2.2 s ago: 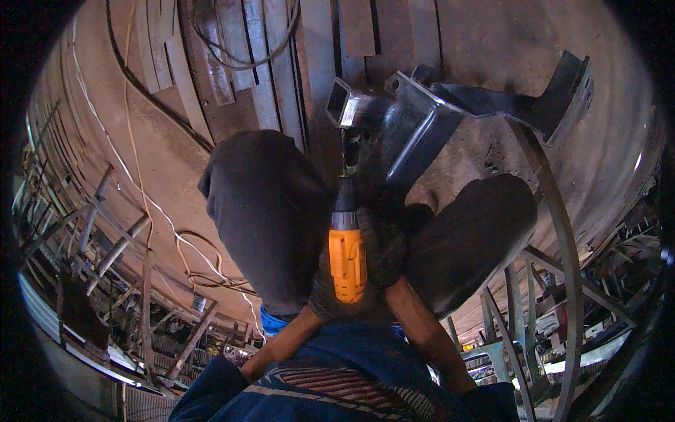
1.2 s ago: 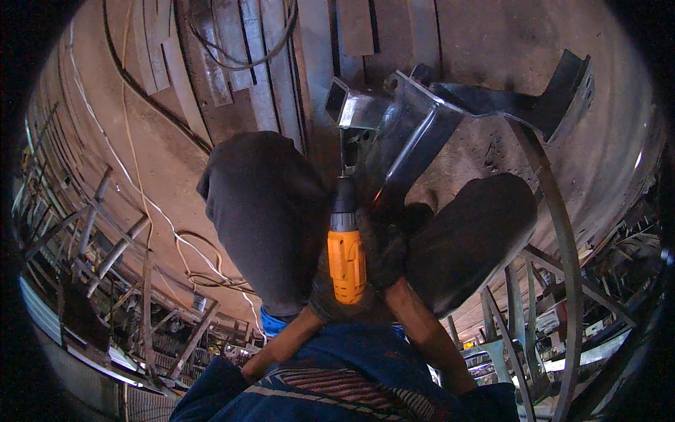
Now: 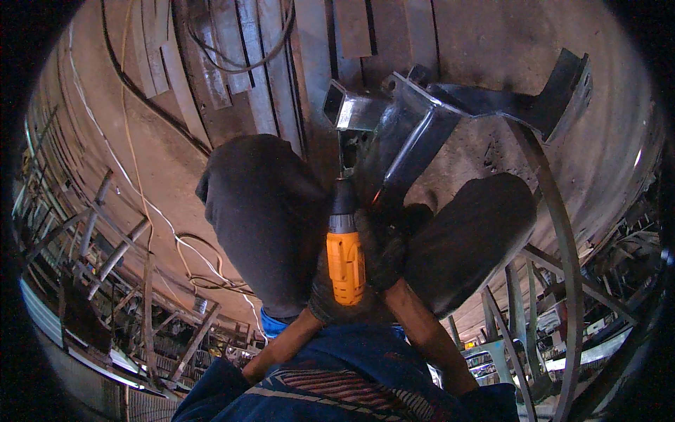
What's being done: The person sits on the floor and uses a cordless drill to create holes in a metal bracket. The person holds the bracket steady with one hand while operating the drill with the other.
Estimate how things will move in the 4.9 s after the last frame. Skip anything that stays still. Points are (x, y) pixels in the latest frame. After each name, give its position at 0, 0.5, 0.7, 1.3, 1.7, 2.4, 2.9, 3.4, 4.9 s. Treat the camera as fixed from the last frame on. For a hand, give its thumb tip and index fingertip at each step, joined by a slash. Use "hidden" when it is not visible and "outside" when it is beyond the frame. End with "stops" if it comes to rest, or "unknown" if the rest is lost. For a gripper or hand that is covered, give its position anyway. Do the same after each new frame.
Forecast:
left hand: (353, 277)/(350, 255) (350, 278)/(351, 256) (361, 284)/(354, 258) (361, 284)/(355, 257) (359, 284)/(353, 257) (357, 284)/(350, 258) (350, 278)/(355, 256) (360, 288)/(354, 261) (365, 291)/(355, 261)
right hand: (359, 233)/(359, 217) (356, 234)/(359, 216) (360, 229)/(361, 214) (366, 225)/(361, 210) (362, 228)/(361, 213) (359, 231)/(360, 219) (358, 236)/(358, 219) (371, 224)/(363, 210) (378, 232)/(364, 213)

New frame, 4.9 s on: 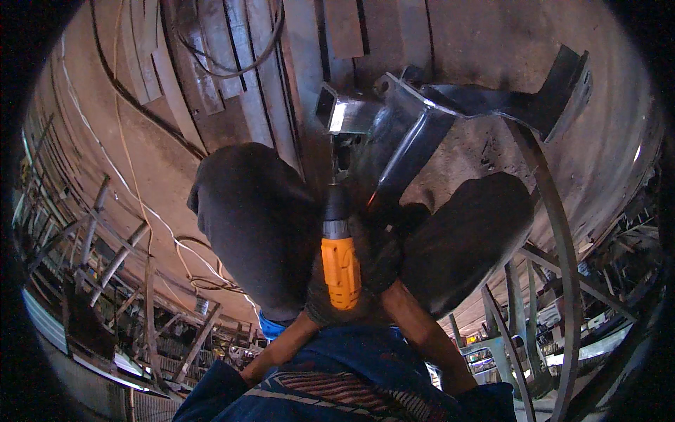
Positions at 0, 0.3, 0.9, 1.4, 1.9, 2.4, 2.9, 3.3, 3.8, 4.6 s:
orange cordless drill: (339, 255) (338, 250) (338, 251) (339, 251) (338, 251) (338, 252) (339, 251) (338, 252) (339, 244) (334, 224)
left hand: (361, 289)/(351, 260) (359, 286)/(351, 257) (357, 285)/(348, 256) (358, 285)/(351, 257) (356, 284)/(347, 256) (356, 284)/(352, 258) (361, 283)/(352, 255) (358, 285)/(350, 258) (338, 269)/(341, 249) (363, 274)/(336, 238)
right hand: (372, 231)/(357, 212) (354, 230)/(353, 211) (366, 225)/(356, 207) (365, 225)/(358, 207) (363, 228)/(360, 211) (352, 233)/(352, 214) (368, 226)/(357, 207) (361, 228)/(356, 207) (370, 225)/(363, 203) (341, 214)/(349, 186)

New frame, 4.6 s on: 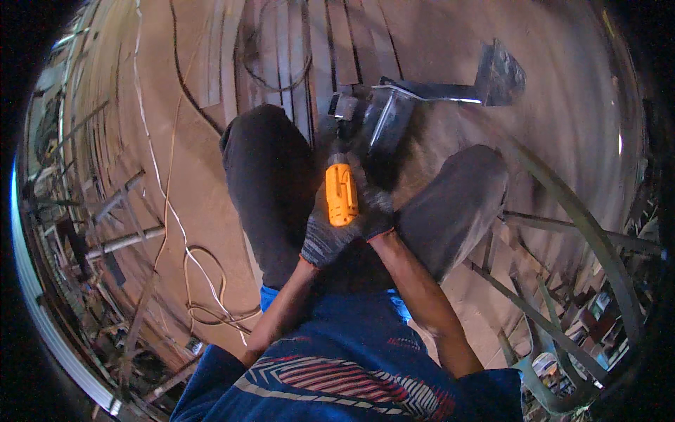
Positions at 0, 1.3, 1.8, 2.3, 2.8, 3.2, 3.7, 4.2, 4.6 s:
orange cordless drill: (340, 184) (343, 174) (336, 181) (329, 189) (332, 190) (322, 199) (339, 182) (347, 171) (344, 177)
left hand: (362, 218)/(339, 183) (362, 197)/(334, 171) (364, 192)/(353, 171) (356, 208)/(344, 181) (348, 215)/(336, 187) (335, 246)/(328, 215) (360, 218)/(323, 183) (368, 207)/(336, 172) (364, 209)/(338, 175)
right hand: (346, 190)/(353, 164) (352, 192)/(346, 183) (238, 359)/(233, 350) (201, 360)/(201, 355) (197, 352)/(185, 347) (208, 369)/(200, 354) (367, 215)/(371, 179) (349, 185)/(356, 164) (355, 185)/(352, 170)

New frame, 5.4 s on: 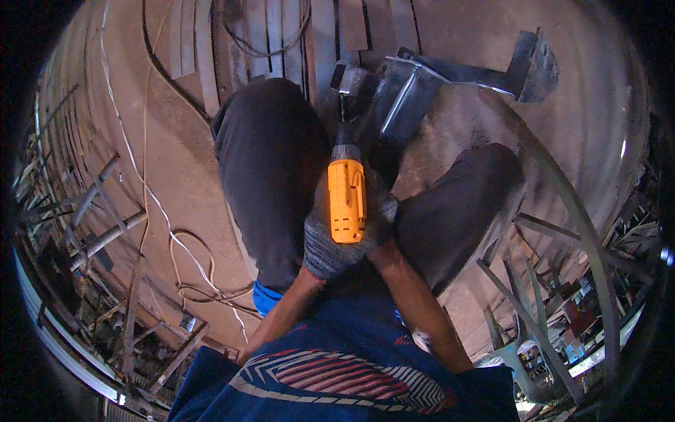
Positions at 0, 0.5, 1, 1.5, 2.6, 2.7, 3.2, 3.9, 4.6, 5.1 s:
orange cordless drill: (346, 187) (342, 191) (348, 186) (345, 186) (340, 186) (342, 185) (340, 194) (342, 196) (345, 195) (338, 199)
left hand: (374, 229)/(342, 181) (370, 229)/(341, 186) (380, 233)/(348, 187) (375, 230)/(356, 203) (370, 228)/(359, 211) (370, 227)/(362, 211) (367, 232)/(353, 217) (366, 238)/(353, 216) (373, 235)/(360, 219) (368, 239)/(355, 223)
right hand: (362, 189)/(354, 176) (363, 196)/(356, 180) (359, 193)/(362, 165) (362, 196)/(362, 169) (359, 192)/(362, 166) (360, 194)/(364, 167) (360, 195)/(364, 166) (359, 197)/(363, 170) (360, 197)/(369, 162) (357, 195)/(362, 167)

